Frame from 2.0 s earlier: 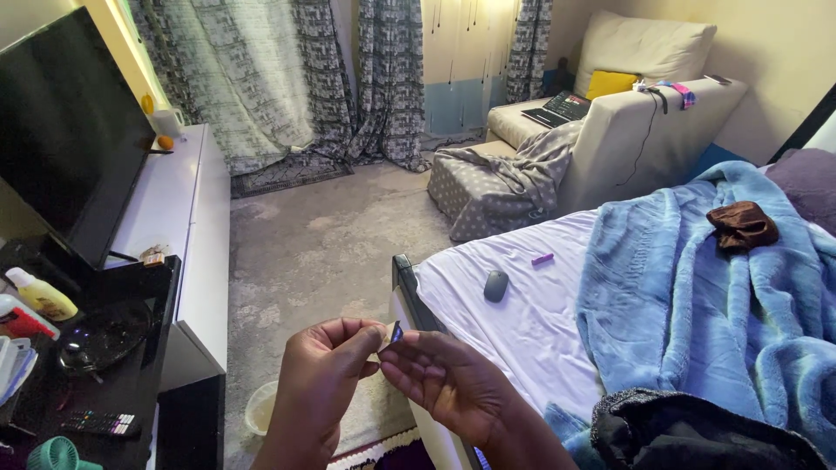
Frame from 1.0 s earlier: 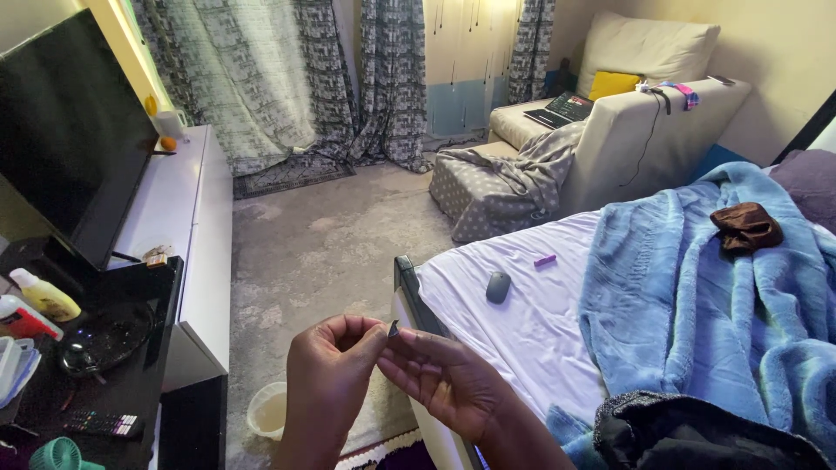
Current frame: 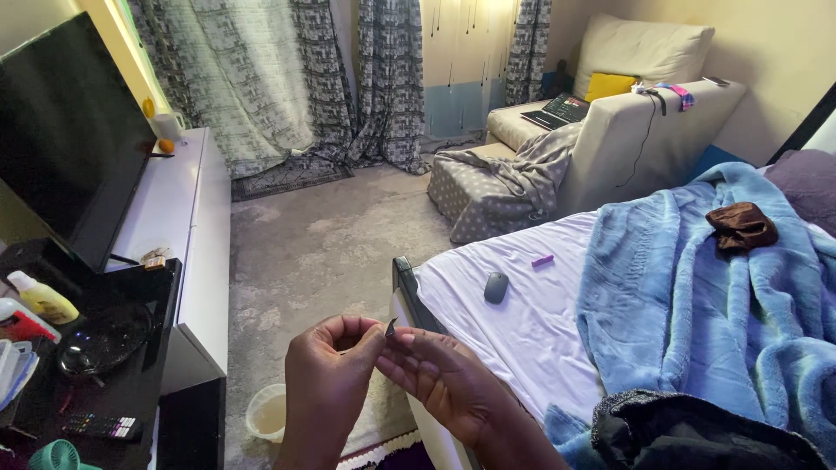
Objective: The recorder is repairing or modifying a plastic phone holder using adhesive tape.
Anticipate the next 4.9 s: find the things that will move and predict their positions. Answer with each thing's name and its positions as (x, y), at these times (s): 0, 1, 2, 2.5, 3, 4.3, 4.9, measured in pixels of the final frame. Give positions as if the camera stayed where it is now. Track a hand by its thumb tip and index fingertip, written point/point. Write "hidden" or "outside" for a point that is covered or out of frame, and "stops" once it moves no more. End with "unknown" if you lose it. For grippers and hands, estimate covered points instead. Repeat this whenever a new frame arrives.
left hand: (378, 329)/(378, 335) (389, 333)/(385, 331) (396, 342)/(395, 333) (407, 361)/(406, 350) (382, 329)/(388, 323) (378, 323)/(388, 329) (369, 327)/(383, 339)
right hand: (410, 333)/(391, 335) (414, 329)/(393, 333) (417, 323)/(407, 329) (416, 324)/(407, 327) (406, 336)/(398, 341) stops

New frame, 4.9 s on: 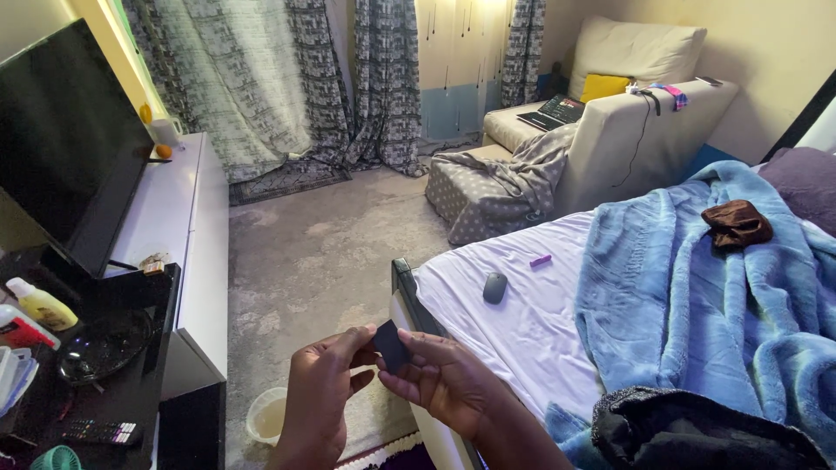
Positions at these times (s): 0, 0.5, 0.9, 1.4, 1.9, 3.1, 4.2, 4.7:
small black adhesive pad: (391, 346) (390, 345) (389, 342) (389, 342) (387, 342) (384, 339) (382, 326) (340, 379)
left hand: (365, 328)/(380, 341) (364, 327)/(379, 340) (364, 325)/(374, 337) (362, 326)/(372, 337) (358, 326)/(365, 338) (357, 326)/(362, 337) (361, 333)/(368, 341) (316, 399)/(327, 412)
right hand: (407, 332)/(392, 342) (409, 335)/(392, 346) (410, 336)/(396, 339) (409, 337)/(392, 342) (410, 335)/(395, 345) (409, 337)/(396, 347) (407, 332)/(393, 347) (368, 364)/(357, 370)

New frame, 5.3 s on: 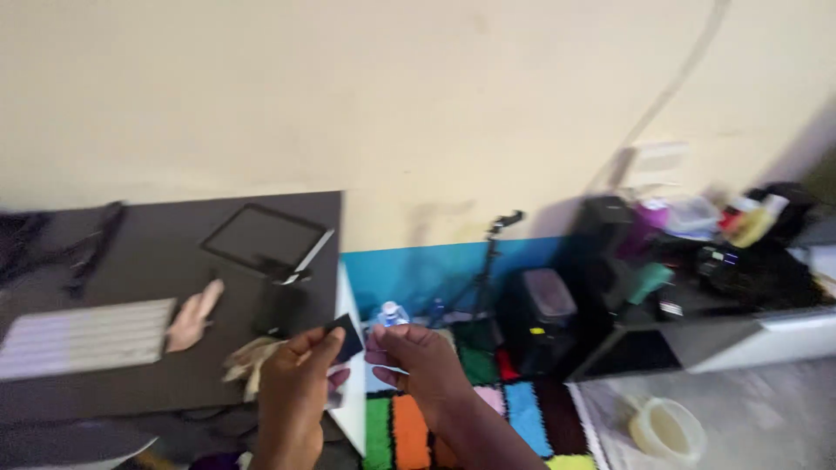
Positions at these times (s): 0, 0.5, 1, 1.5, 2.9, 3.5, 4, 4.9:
small black adhesive pad: (344, 337) (224, 405) (114, 456) outside outside outside outside outside
black plastic phone holder: (281, 305) (281, 380) (189, 422) outside outside outside outside outside
left hand: (338, 337)/(344, 341) (224, 415)/(229, 414) (84, 453)/(112, 446) outside outside outside outside outside
right hand: (383, 329)/(379, 344) (270, 389)/(287, 381) (226, 394)/(227, 392) (172, 430)/(151, 458) outside outside outside outside

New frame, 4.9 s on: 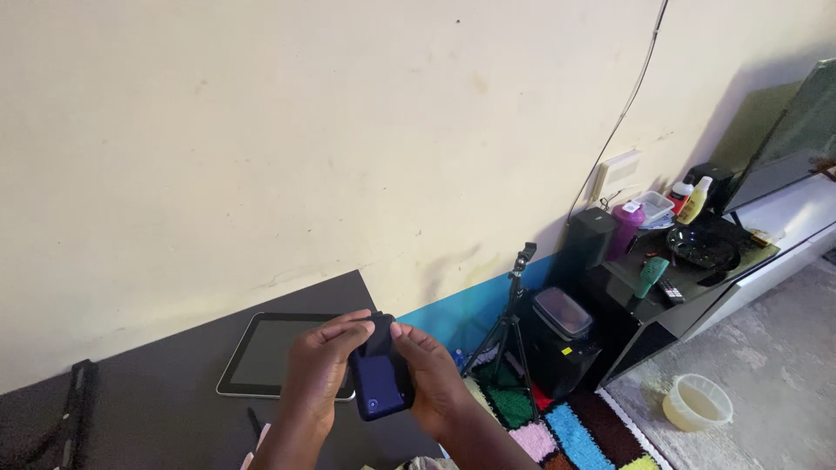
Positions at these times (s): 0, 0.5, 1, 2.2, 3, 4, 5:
small black adhesive pad: (379, 334) (381, 332) (331, 317) (341, 316) (326, 310) (344, 306) (384, 298)
black plastic phone holder: (381, 369) (379, 368) (380, 363) (380, 357) (366, 352) (388, 350) (389, 345)
left hand: (366, 329)/(371, 330) (363, 323)/(372, 319) (315, 311)/(332, 308) (355, 323)/(344, 308) (342, 315)/(329, 303) (334, 311)/(341, 303) (371, 314)/(372, 315)
right hand: (397, 327)/(381, 332) (399, 324)/(384, 330) (399, 338)/(407, 332) (404, 338)/(410, 329) (389, 390)/(378, 330) (400, 336)/(419, 293) (402, 312)/(392, 315)

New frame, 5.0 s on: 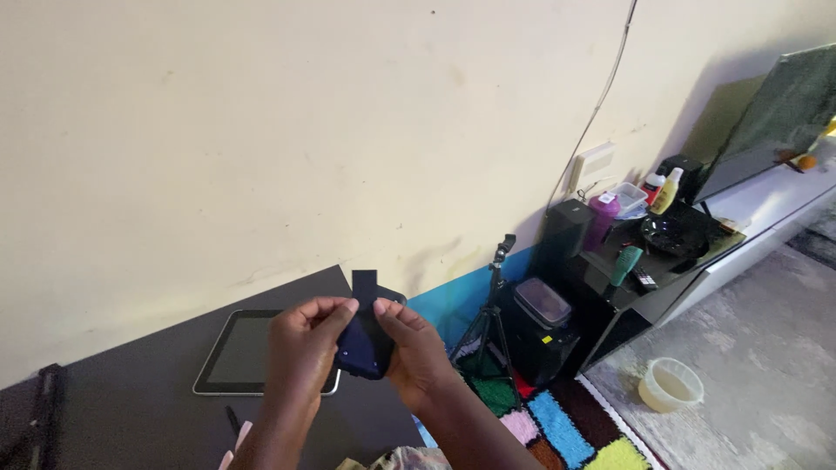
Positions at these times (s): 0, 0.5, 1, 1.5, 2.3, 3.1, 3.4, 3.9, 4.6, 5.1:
black plastic phone holder: (370, 337) (368, 344) (362, 350) (360, 352) (364, 352) (377, 338) (377, 341) (375, 342) stops
left hand: (351, 307)/(353, 308) (351, 307)/(356, 317) (350, 313)/(354, 321) (353, 313)/(357, 323) (358, 311)/(369, 322) (356, 313)/(362, 315) stops
right hand: (383, 304)/(373, 307) (387, 310)/(376, 316) (390, 310)/(362, 315) (387, 312)/(360, 319) (382, 311)/(370, 319) (379, 316)/(364, 317) stops

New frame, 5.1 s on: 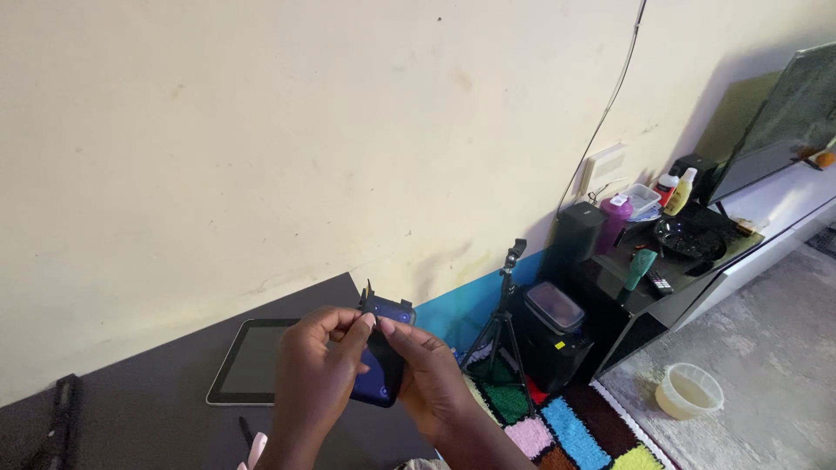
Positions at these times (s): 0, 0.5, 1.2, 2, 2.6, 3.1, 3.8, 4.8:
small black adhesive pad: (368, 298) (367, 297) (362, 298) (369, 297) (364, 300) (361, 301) (349, 301) (366, 311)
left hand: (369, 317)/(369, 325) (366, 314)/(370, 321) (351, 314)/(364, 319) (370, 320)/(371, 321) (355, 317)/(365, 322) (345, 319)/(359, 323) (336, 318)/(346, 320) (354, 328)/(366, 329)
right hand: (392, 324)/(371, 326) (394, 321)/(373, 324) (393, 320)/(373, 318) (399, 317)/(377, 324) (396, 322)/(374, 320) (397, 320)/(376, 318) (409, 316)/(388, 316) (415, 314)/(402, 319)

